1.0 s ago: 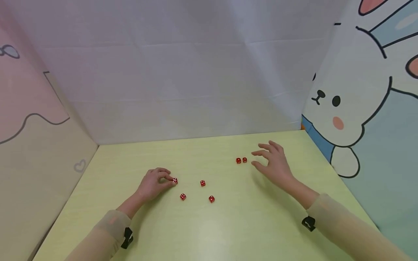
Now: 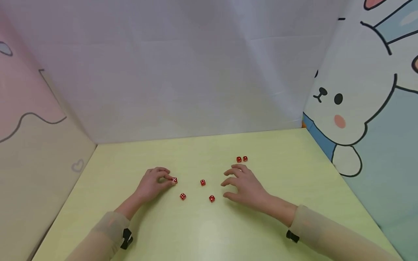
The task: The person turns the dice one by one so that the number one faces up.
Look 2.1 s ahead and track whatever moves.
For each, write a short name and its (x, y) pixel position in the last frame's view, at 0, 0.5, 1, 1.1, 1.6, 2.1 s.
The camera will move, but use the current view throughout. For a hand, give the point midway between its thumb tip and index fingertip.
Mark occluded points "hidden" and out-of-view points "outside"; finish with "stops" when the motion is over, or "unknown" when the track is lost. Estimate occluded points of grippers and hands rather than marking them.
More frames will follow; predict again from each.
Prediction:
red die with white dots: (212, 199) (212, 199) (212, 201) (212, 201) (213, 196) (229, 183)
right hand: (223, 191) (215, 197) (213, 200) (213, 201) (214, 196) (229, 186)

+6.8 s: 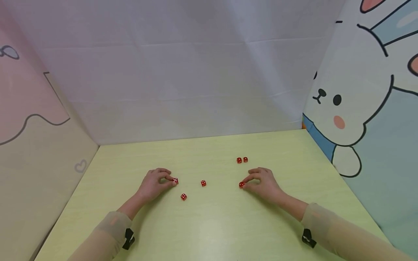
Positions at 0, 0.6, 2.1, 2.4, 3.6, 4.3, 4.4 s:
red die with white dots: (241, 185) (243, 185) (245, 185) (246, 184) (258, 163) (252, 158) (251, 158)
right hand: (243, 186) (245, 186) (246, 187) (247, 186) (259, 165) (253, 159) (252, 159)

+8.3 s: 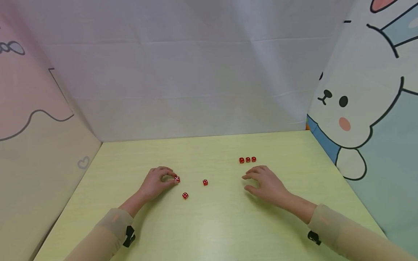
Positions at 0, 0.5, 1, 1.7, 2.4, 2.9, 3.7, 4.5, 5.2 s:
red die with white dots: (205, 182) (205, 182) (205, 182) (205, 182) (205, 182) (210, 179) (234, 182) (237, 192) (238, 192)

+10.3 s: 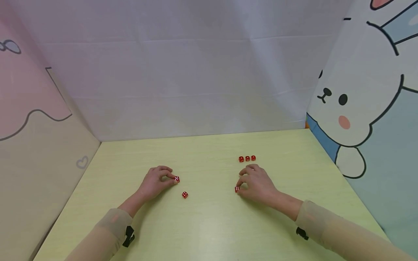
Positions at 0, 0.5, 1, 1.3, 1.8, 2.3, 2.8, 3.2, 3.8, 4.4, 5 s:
red die with white dots: (237, 189) (237, 187) (235, 188) (235, 190) (236, 189) (238, 190) (238, 190) (238, 190) (238, 190) (239, 189) (238, 181)

